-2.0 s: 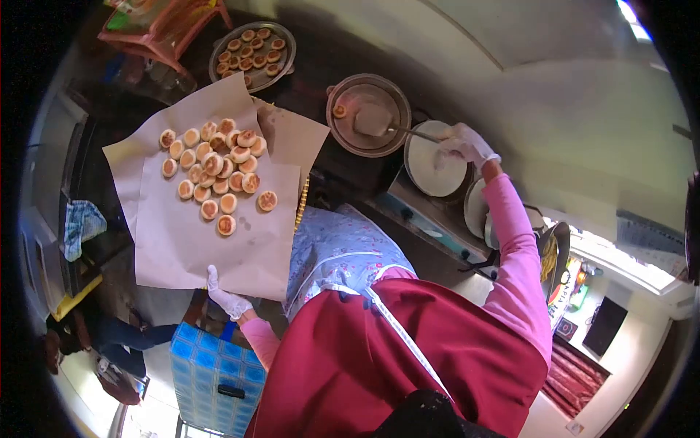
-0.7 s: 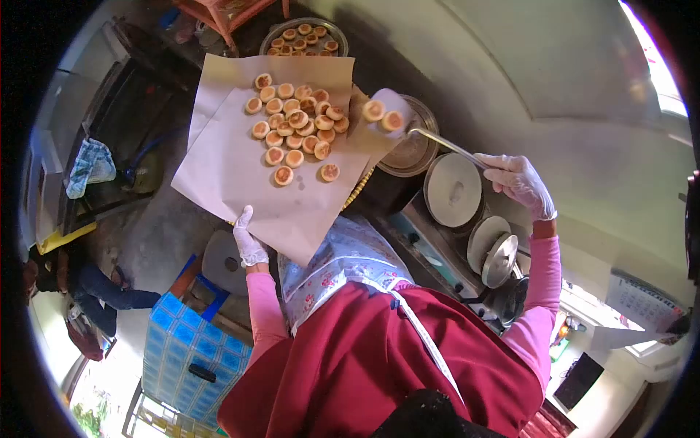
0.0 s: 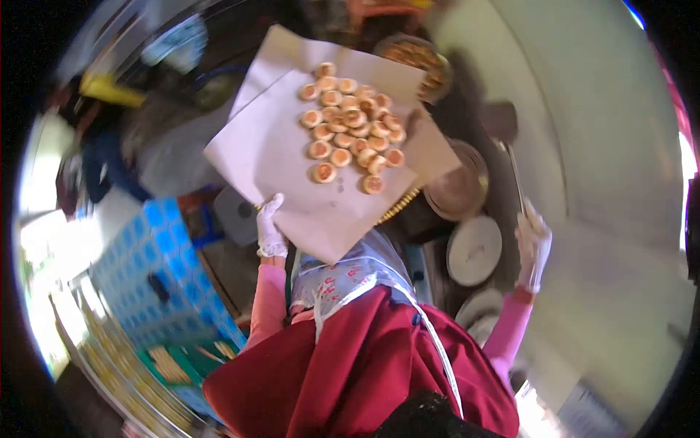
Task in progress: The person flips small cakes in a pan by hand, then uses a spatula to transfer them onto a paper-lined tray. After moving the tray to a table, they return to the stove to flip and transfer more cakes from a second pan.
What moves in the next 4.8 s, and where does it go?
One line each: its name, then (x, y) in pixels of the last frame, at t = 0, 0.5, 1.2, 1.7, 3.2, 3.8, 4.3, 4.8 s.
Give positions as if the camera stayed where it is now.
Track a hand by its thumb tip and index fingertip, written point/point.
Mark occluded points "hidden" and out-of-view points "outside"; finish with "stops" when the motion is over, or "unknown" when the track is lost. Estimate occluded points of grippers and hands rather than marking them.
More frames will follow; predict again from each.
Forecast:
metal spatula: (507, 148) (480, 171) (471, 165) (459, 168) (484, 147) (453, 67) (479, 90) (516, 88)
paper-lined woven tray: (331, 142) (230, 206) (141, 260) (138, 267) (142, 258) stops
small black phone-like object: (159, 288) (159, 288) (159, 288) (159, 288) (185, 292) outside outside outside
left hand: (281, 197)/(284, 189) (235, 287)/(233, 282) (162, 288)/(161, 283) (152, 291)/(152, 284) (174, 301)/(166, 298) outside outside (300, 150)/(294, 157)
right hand: (525, 217)/(528, 202) (498, 220)/(499, 206) (491, 216)/(492, 200) (485, 220)/(486, 206) (501, 199)/(501, 190) (473, 115)/(474, 110) (489, 133)/(492, 132) (531, 116)/(531, 115)

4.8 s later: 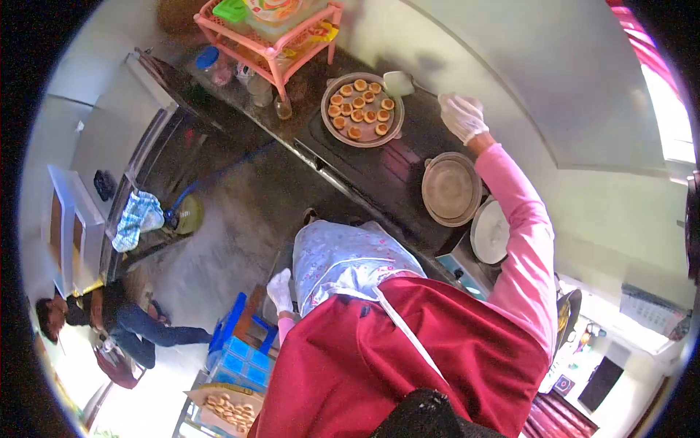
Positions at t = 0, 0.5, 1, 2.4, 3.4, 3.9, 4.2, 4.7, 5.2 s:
metal spatula: (416, 89) (420, 111) (402, 127) (396, 158) (257, 437) (245, 373) (407, 156) (391, 126) (382, 122)
paper-lined woven tray: (227, 408) (227, 408) (227, 408) (227, 408) (248, 418) (244, 411) stops
batch of small round cakes: (374, 118) (374, 118) (374, 118) (362, 150) (261, 425) stops
left hand: (287, 270)/(287, 277) (331, 325)/(334, 328) (333, 321)/(335, 322) (332, 344)/(337, 348) (286, 420)/(287, 413) (289, 407)/(287, 402) (300, 374)/(296, 366) (329, 356)/(336, 347) (338, 356)/(344, 347)
right hand: (446, 107)/(445, 105) (444, 93)/(446, 94) (434, 126)/(427, 124) (453, 172)/(444, 160) (249, 426)/(246, 427) (296, 365)/(283, 355) (450, 171)/(438, 155) (419, 137)/(410, 128) (405, 139)/(398, 127)

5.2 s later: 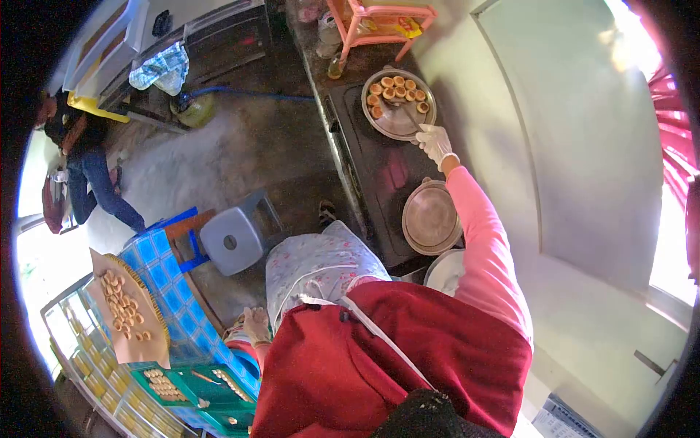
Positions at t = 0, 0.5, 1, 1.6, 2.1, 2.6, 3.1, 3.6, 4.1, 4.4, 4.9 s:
metal spatula: (407, 112) (400, 109) (169, 236) (127, 340) (120, 347) (122, 353) (127, 365) (125, 362) (198, 196) (426, 130) (411, 120)
batch of small round cakes: (393, 89) (378, 87) (160, 217) (140, 339) (145, 342) (145, 342) (145, 342) (145, 342) hidden hidden hidden
left hand: (243, 309)/(254, 306) (238, 300)/(246, 297) (233, 322)/(240, 319) (218, 352)/(223, 346) (179, 362)/(182, 352) (189, 371)/(193, 360) (159, 364)/(162, 365) (162, 355)/(164, 354) (185, 325)/(184, 319) (220, 289)/(222, 284) (239, 299)/(242, 305)
right hand: (418, 135)/(418, 125) (440, 143)/(435, 125) (207, 238)/(194, 218) (117, 323)/(116, 324) (117, 329)/(116, 331) (119, 335)/(117, 333) (120, 347)/(119, 346) (122, 346)/(121, 343) (246, 228)/(244, 203) (458, 157)/(457, 151) (423, 140)/(425, 143)

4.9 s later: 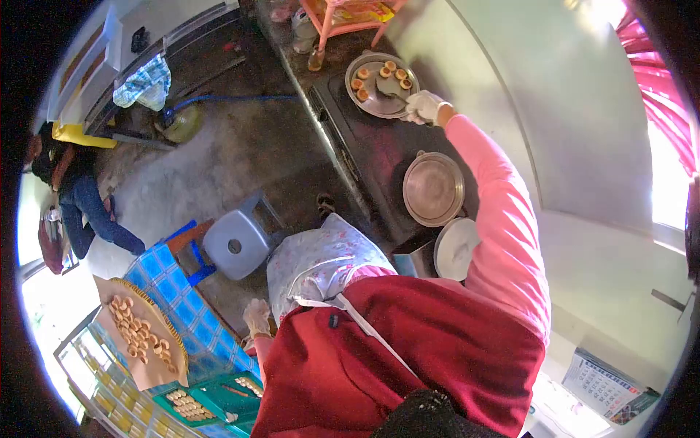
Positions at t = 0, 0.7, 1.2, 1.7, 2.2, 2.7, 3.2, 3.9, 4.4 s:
metal spatula: (398, 95) (390, 99) (397, 91) (425, 79) (419, 102) (419, 98) (424, 95) (392, 84) (393, 86)
left hand: (253, 299)/(256, 305) (265, 290)/(264, 293) (265, 290)/(262, 291) (265, 292)/(267, 296) (268, 292)/(268, 297) (264, 285)/(265, 290) (274, 299)/(271, 302) stops
right hand: (413, 113)/(415, 115) (404, 119)/(402, 118) (425, 119)/(417, 113) (436, 110)/(440, 105) (437, 137)/(436, 128) (446, 118)/(443, 112) (457, 106)/(449, 100) (419, 97)/(414, 93) (423, 105)/(420, 102)

